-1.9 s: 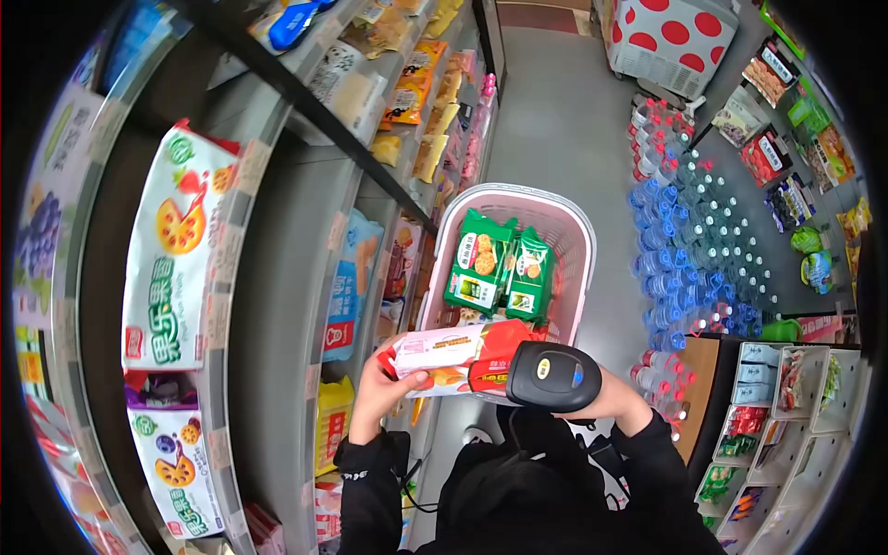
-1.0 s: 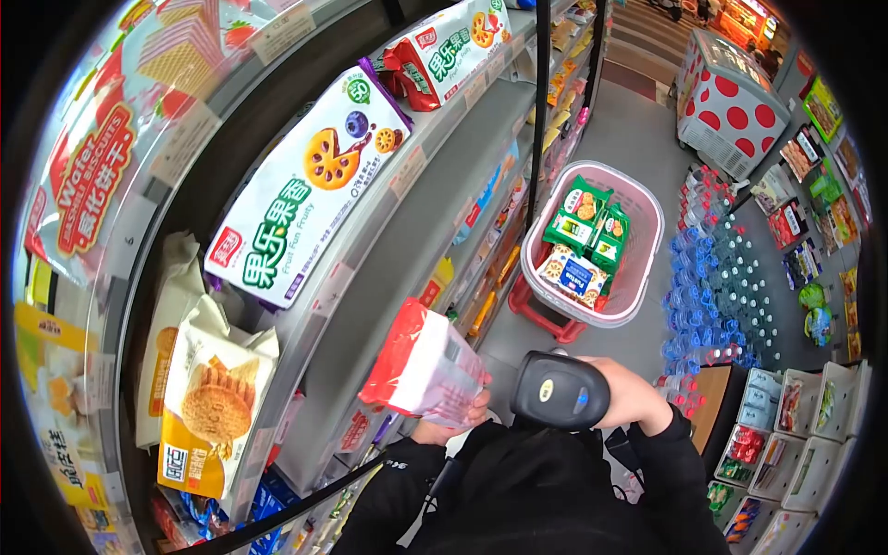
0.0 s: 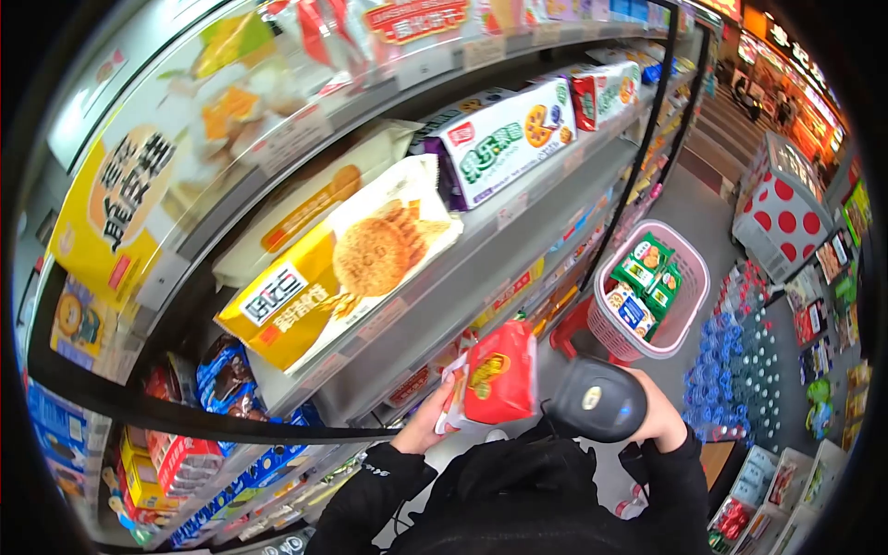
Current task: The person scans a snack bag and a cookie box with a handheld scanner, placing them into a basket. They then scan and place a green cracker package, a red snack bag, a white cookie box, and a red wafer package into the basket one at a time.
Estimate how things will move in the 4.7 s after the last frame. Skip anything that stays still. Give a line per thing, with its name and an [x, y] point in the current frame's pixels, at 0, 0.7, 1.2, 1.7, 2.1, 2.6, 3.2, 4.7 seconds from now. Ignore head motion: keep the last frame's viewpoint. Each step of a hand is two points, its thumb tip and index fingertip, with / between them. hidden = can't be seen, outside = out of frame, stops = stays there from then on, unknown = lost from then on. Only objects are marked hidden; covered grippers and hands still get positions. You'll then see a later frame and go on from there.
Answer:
black handheld barcode scanner: [599, 400] [580, 353] [484, 313] [503, 282] [534, 235] [551, 216] [508, 269] [423, 366]
red and white strawberry snack bag: [493, 377] [467, 398] [488, 379] [509, 351] [528, 300] [532, 276] [450, 371] [389, 361]
left hand: [449, 372]/[475, 377] [400, 389]/[406, 376] [431, 353]/[445, 352] [457, 318]/[471, 332] [444, 274]/[469, 279] [503, 252]/[502, 254] [422, 370]/[428, 342] [346, 392]/[342, 371]
right hand: [597, 433]/[585, 378] [575, 402]/[557, 343] [505, 353]/[478, 315] [530, 312]/[500, 300] [555, 251]/[536, 246] [543, 232]/[531, 226] [523, 306]/[508, 289] [448, 392]/[406, 367]

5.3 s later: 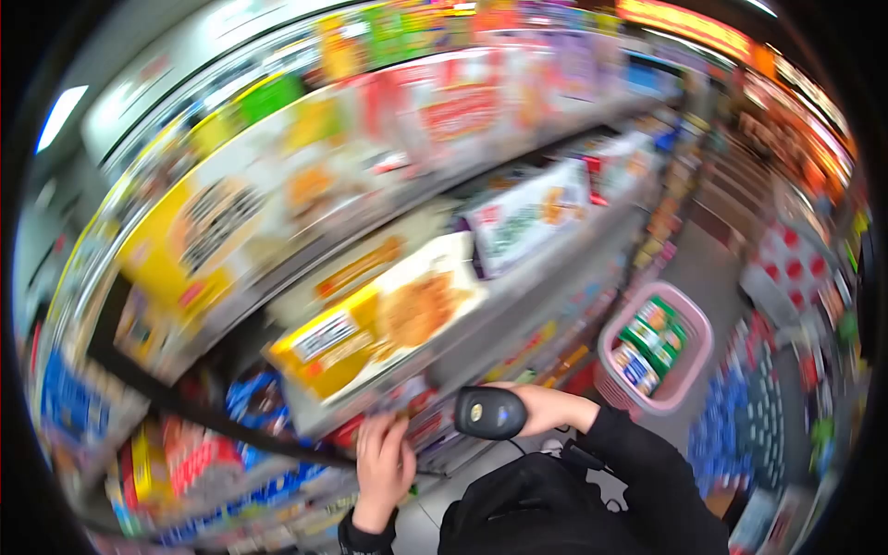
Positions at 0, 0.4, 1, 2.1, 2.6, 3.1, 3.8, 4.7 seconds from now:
black handheld barcode scanner: [490, 412] [585, 421] [640, 416] [680, 382] [683, 381] [678, 386] [665, 382] [593, 462]
white and blue Fustua cookie pack: [635, 369] [635, 369] [635, 369] [634, 373] [633, 377] [646, 366] [577, 358] [498, 429]
left hand: [404, 445]/[403, 422] [479, 464]/[486, 449] [517, 442]/[525, 431] [623, 361]/[616, 350] [630, 369]/[618, 361] [645, 356]/[635, 354] [589, 355]/[600, 374] [513, 431]/[536, 451]
right hand: [504, 439]/[475, 394] [583, 448]/[582, 413] [634, 440]/[640, 418] [679, 393]/[675, 388] [682, 390]/[679, 384] [675, 397]/[674, 389] [655, 395]/[659, 381] [612, 465]/[609, 444]

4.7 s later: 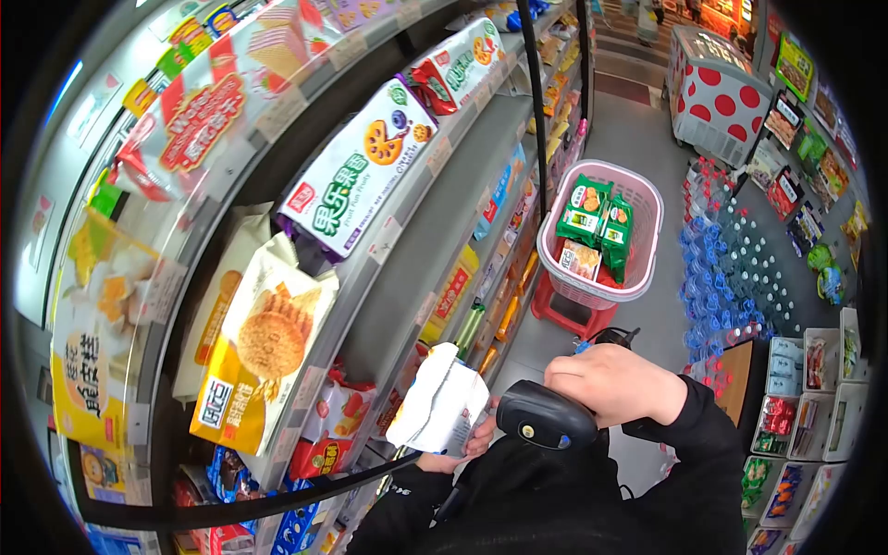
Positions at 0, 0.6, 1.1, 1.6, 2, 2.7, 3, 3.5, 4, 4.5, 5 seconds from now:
black handheld barcode scanner: [545, 416] [514, 379] [511, 297] [520, 257] [520, 208] [448, 224] [438, 225] [433, 218] [487, 209] [469, 227] [482, 249]
white and blue Fustua cookie pack: [440, 402] [407, 396] [421, 347] [441, 323] [443, 290] [410, 289] [420, 280] [427, 264] [425, 274] [400, 303] [396, 309]
left hand: [458, 397]/[494, 407] [408, 393]/[452, 396] [415, 334]/[463, 339] [420, 312]/[460, 298] [415, 305]/[420, 304] [376, 293]/[376, 293] [420, 300]/[404, 298] [413, 304]/[400, 303] [403, 296]/[391, 273] [408, 310]/[372, 309] [400, 329]/[366, 316]
right hand: [573, 410]/[556, 390] [538, 388]/[516, 361] [519, 273]/[513, 268] [524, 233]/[519, 228] [540, 240]/[504, 222] [469, 237]/[441, 220] [457, 241]/[440, 235] [448, 220]/[431, 211] [511, 222]/[475, 203] [498, 242]/[458, 221] [503, 274]/[478, 252]

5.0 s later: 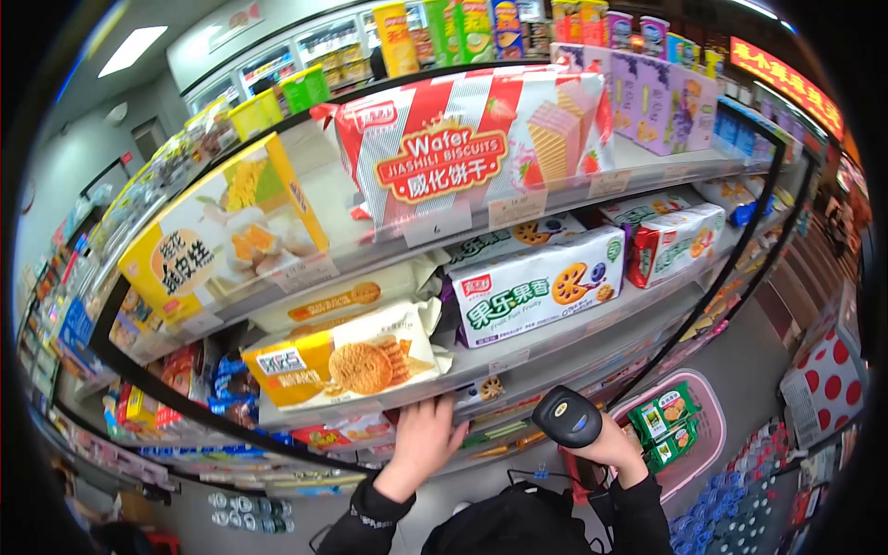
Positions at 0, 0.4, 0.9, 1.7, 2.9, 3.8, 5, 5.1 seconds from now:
black handheld barcode scanner: [568, 416] [555, 476] [586, 516] [702, 546] [707, 483] [707, 458] [748, 435] [750, 433]
white and blue Fustua cookie pack: [472, 393] [452, 387] stops
left hand: [463, 421]/[449, 392] [448, 524]/[455, 510] [441, 535]/[450, 522] [591, 552]/[594, 540] [585, 463]/[588, 455] [590, 451]/[594, 442] [655, 414]/[651, 417] [657, 417]/[650, 418]
right hand: [564, 447]/[563, 415] [546, 509]/[555, 475] [573, 547]/[587, 516] outside/[697, 552] [695, 502]/[703, 487] [697, 475]/[703, 462] [744, 450]/[746, 439] [746, 449]/[748, 437]

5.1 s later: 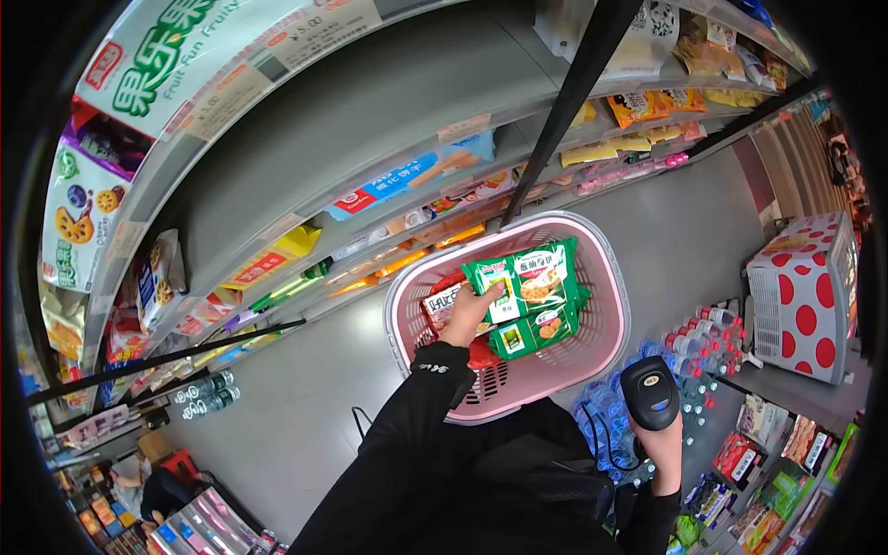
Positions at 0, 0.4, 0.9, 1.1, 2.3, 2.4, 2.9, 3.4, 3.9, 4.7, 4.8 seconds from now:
black handheld barcode scanner: [649, 393] [650, 390] [584, 400] [495, 424] [294, 454] [291, 451] [249, 440] [252, 444] [237, 449] [247, 390] [234, 363]
green cracker package: [523, 279] [501, 292] [399, 377] [335, 372] [244, 380] [243, 380] [232, 376] [225, 370] [224, 339] [226, 281] [225, 266]
left hand: [501, 286]/[497, 282] [484, 297]/[483, 286] [323, 367]/[357, 332] [305, 336]/[339, 330] [237, 361]/[276, 356] [229, 381]/[261, 374] [231, 338]/[270, 328] [233, 335]/[270, 330] unknown
right hand: [631, 418]/[643, 396] [628, 418]/[646, 394] [555, 437]/[583, 399] [474, 456]/[490, 425] [301, 499]/[284, 432] [297, 496]/[281, 435] [261, 489]/[260, 468] [263, 492]/[271, 480] [250, 498]/[254, 483] [264, 445]/[236, 358] [257, 423]/[226, 338]

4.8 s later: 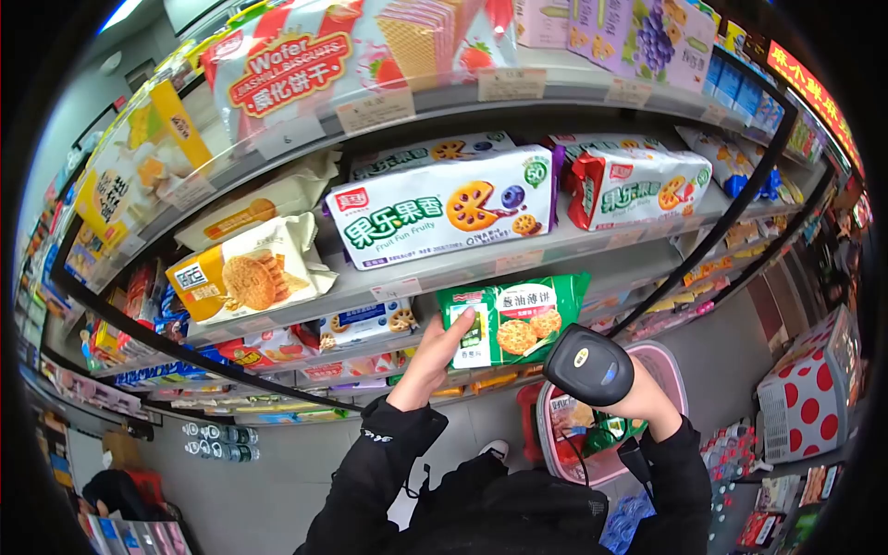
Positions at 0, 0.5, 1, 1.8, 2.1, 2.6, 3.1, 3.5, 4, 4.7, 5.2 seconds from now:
black handheld barcode scanner: [588, 365] [560, 300] [531, 290] [563, 332] [658, 407] [719, 486] [713, 506] [718, 493] [723, 458] [657, 456] [646, 471]
green cracker package: [511, 321] [498, 298] [471, 295] [488, 282] stops
green cracker package: [610, 434] [610, 434] [610, 434] [610, 434] [610, 434] [610, 434] [693, 410] [697, 414] [700, 403] [626, 391] [642, 410]
left hand: [469, 311]/[472, 306] [460, 296]/[456, 283] [457, 311]/[439, 277] [481, 339]/[494, 315] [535, 399]/[548, 389] [593, 435]/[599, 427] [628, 440]/[629, 405] [630, 432]/[632, 399] [623, 405]/[619, 385] [545, 399]/[567, 411] [559, 388]/[579, 401]
right hand: [585, 408]/[583, 351] [566, 333]/[561, 298] [535, 317]/[534, 291] [565, 363]/[561, 318] [649, 432]/[663, 383] [703, 503]/[720, 479] [699, 518]/[714, 502] [708, 502]/[718, 488] [708, 474]/[721, 456] [645, 482]/[659, 449] [634, 497]/[648, 466]

